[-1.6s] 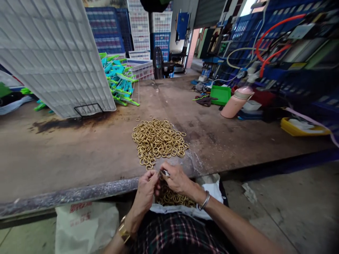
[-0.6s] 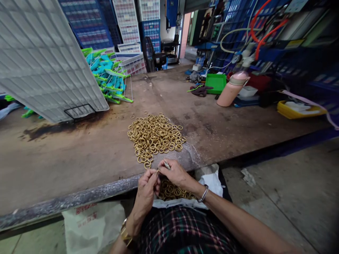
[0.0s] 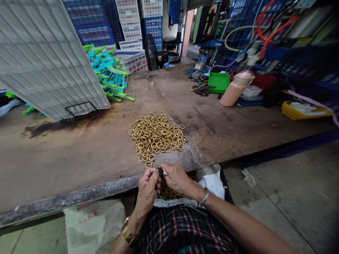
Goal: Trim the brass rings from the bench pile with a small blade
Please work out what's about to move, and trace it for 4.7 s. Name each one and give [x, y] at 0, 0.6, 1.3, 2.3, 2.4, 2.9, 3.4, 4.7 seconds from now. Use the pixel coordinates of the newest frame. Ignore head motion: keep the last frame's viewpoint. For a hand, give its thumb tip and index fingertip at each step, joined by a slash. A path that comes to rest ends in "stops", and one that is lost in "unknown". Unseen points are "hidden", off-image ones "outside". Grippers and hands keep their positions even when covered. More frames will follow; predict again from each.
small trimming blade: [163, 171] [158, 164] [157, 160] [162, 163] [163, 163] [160, 170] [159, 172] [162, 158]
brass ring: [159, 171] [151, 185] hidden hidden hidden hidden hidden hidden
brass ring: hidden hidden [151, 162] [155, 170] [155, 170] [155, 171] [153, 173] hidden
left hand: [157, 171]/[158, 176] [150, 178]/[151, 185] [146, 173]/[145, 173] [155, 170]/[157, 173] [155, 170]/[156, 174] [154, 170]/[155, 174] [154, 173]/[154, 179] [151, 163]/[153, 164]
right hand: [166, 175]/[161, 175] [158, 165]/[155, 162] [153, 160]/[152, 160] [155, 165]/[157, 170] [156, 164]/[157, 170] [162, 174]/[158, 173] [162, 173]/[158, 171] [154, 158]/[155, 161]

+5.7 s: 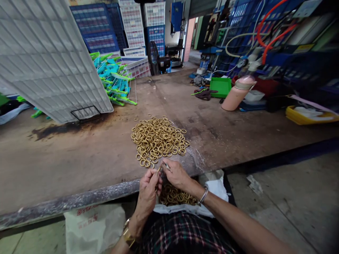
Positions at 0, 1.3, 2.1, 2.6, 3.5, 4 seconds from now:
small trimming blade: [167, 166] [149, 163] [161, 166] [163, 167] [160, 174] [169, 159]
brass ring: [159, 170] [139, 185] hidden hidden hidden hidden
brass ring: hidden hidden [151, 174] [155, 173] [154, 174] [171, 194]
left hand: [159, 171]/[159, 177] [139, 176]/[141, 177] [148, 173]/[151, 176] [154, 173]/[156, 177] [153, 174]/[154, 181] [170, 194]/[168, 202]
right hand: [162, 166]/[160, 170] [152, 164]/[149, 162] [153, 167]/[154, 173] [155, 168]/[156, 173] [163, 176]/[158, 174] [173, 162]/[169, 159]

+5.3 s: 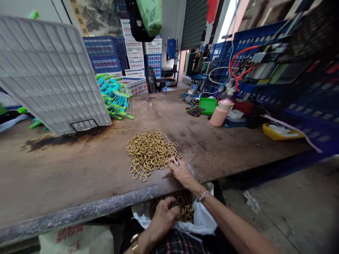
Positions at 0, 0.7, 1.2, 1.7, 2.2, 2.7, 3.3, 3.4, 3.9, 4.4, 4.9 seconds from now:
small trimming blade: [176, 162] [175, 180] [170, 185] [165, 192] [163, 181] [143, 175] [159, 184] [161, 183] [161, 182] [158, 188] [155, 190]
brass ring: [171, 162] [163, 185] [163, 188] [162, 189] [167, 198] [138, 197] hidden hidden hidden hidden hidden
right hand: [169, 162]/[168, 165] [166, 183]/[165, 187] [164, 184]/[163, 189] [168, 195]/[163, 194] [167, 185]/[163, 182] [147, 177]/[147, 174] [154, 185]/[153, 186] [154, 183]/[154, 187] [156, 184]/[158, 190] [158, 189]/[156, 191] [159, 193]/[155, 191]

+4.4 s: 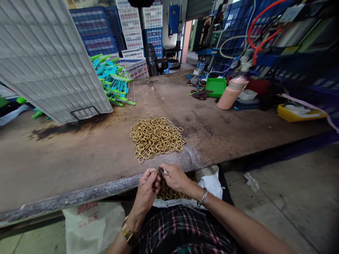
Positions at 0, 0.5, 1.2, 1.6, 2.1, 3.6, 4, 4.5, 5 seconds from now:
small trimming blade: [164, 171] [161, 173] [152, 152] [157, 149] [167, 158] [167, 162] [167, 162] [164, 169] [159, 158]
brass ring: [158, 171] [156, 173] [146, 178] [148, 180] hidden hidden hidden hidden hidden
left hand: [157, 171]/[157, 176] [157, 173]/[157, 180] [147, 173]/[149, 174] [149, 168]/[149, 171] unknown
right hand: [164, 172]/[161, 174] [164, 176]/[160, 174] [155, 152]/[154, 150] [157, 151]/[155, 149] [160, 158]/[162, 163] [160, 164]/[161, 167] [161, 163]/[161, 167] [167, 171]/[163, 171] [162, 161]/[157, 160]

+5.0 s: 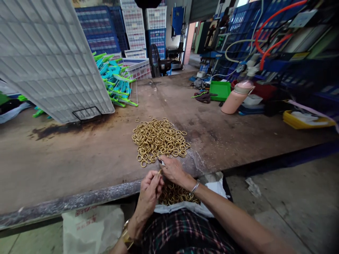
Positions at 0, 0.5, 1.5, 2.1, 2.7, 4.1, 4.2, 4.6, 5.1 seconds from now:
small trimming blade: [162, 162] [159, 175] [153, 162] [165, 158] [172, 162] [165, 168] [164, 168] [167, 162] [166, 164]
brass ring: [159, 172] [154, 173] [150, 184] hidden hidden hidden hidden hidden hidden
left hand: [160, 173]/[161, 180] [154, 174]/[156, 181] [150, 175]/[152, 182] [152, 170]/[151, 173] [164, 165]/[165, 168] [161, 167]/[160, 173] [161, 168]/[160, 175] [156, 164]/[157, 170] [159, 167]/[158, 170]
right hand: [165, 166]/[160, 164] [162, 177]/[157, 176] [157, 163]/[153, 158] [163, 161]/[162, 160] [165, 161]/[166, 166] [169, 171]/[164, 168] [170, 169]/[165, 166] [161, 163]/[162, 170] [160, 164]/[158, 166]

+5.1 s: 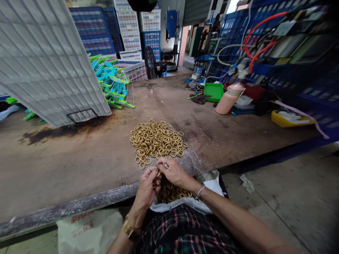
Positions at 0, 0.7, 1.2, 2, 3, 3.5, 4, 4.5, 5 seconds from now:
small trimming blade: [165, 165] [167, 164] [165, 171] [150, 164] [170, 158] [170, 162] [169, 164] [170, 164] [163, 172]
brass ring: [158, 173] [160, 173] [160, 171] [152, 177] hidden hidden hidden hidden hidden
left hand: [158, 168]/[157, 171] [161, 174]/[159, 175] [161, 172]/[158, 175] [153, 177]/[152, 177] [160, 170]/[159, 166] [164, 167]/[163, 172] [163, 169]/[163, 175] stops
right hand: [159, 165]/[157, 168] [160, 165]/[160, 170] [168, 173]/[163, 172] [152, 165]/[150, 161] [163, 164]/[163, 163] [163, 164]/[166, 170] [162, 165]/[164, 171] [166, 165]/[163, 169] [167, 173]/[163, 172]

